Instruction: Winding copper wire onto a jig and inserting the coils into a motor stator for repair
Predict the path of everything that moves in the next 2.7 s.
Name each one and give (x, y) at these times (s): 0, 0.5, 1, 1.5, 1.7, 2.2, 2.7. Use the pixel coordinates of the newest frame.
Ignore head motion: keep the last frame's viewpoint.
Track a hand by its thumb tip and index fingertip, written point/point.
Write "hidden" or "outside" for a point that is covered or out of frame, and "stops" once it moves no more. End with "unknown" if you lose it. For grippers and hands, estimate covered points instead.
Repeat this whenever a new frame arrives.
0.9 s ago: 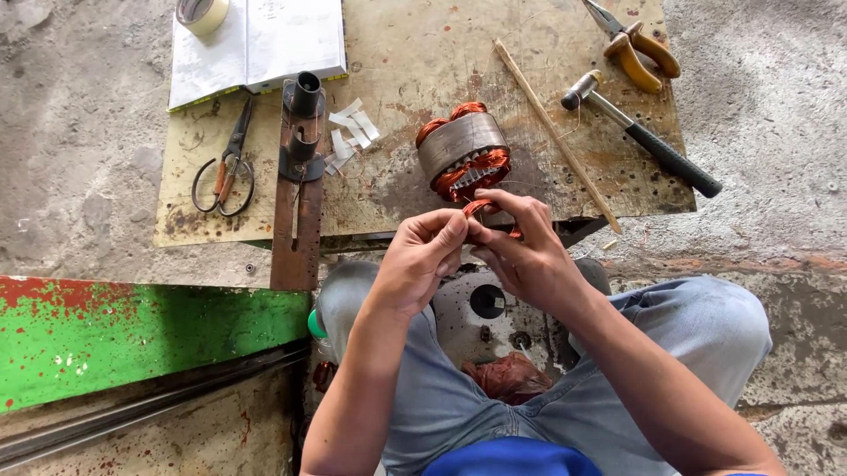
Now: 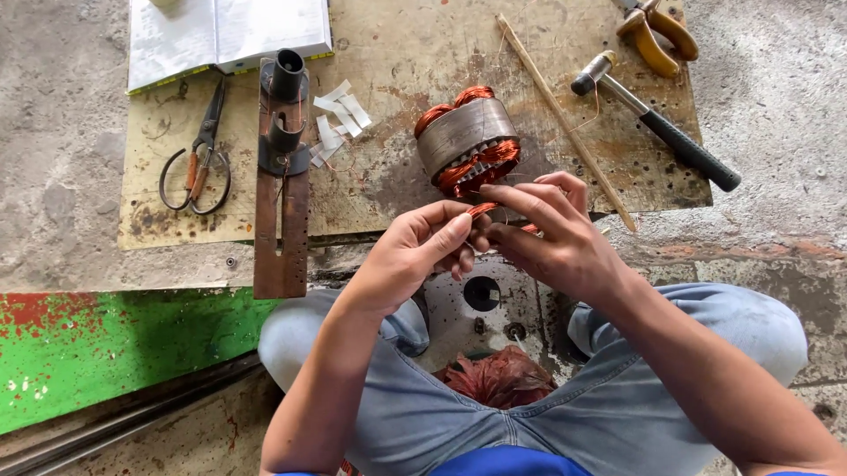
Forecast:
copper wire coil: (498, 217) (522, 265) (518, 258) (482, 254) (478, 254) (474, 267) (458, 277)
yellow-handled pliers: (647, 26) (647, 26) (683, 13) (573, 64) (527, 86) (629, 90) (507, 241)
motor stator with copper windings: (467, 141) (467, 141) (467, 141) (449, 146) (451, 149) (445, 148) (439, 148)
left hand: (468, 221)/(487, 221) (482, 258)/(496, 255) (462, 230)/(494, 261) (424, 243)/(452, 262) (406, 239)/(446, 264) (433, 251)/(441, 272) (428, 263)/(437, 276)
right hand: (487, 236)/(490, 233) (657, 107)/(648, 112) (671, 29)/(692, 26) (590, 86)/(564, 80) (544, 114)/(534, 119) (631, 124)/(609, 110) (531, 244)/(498, 246)

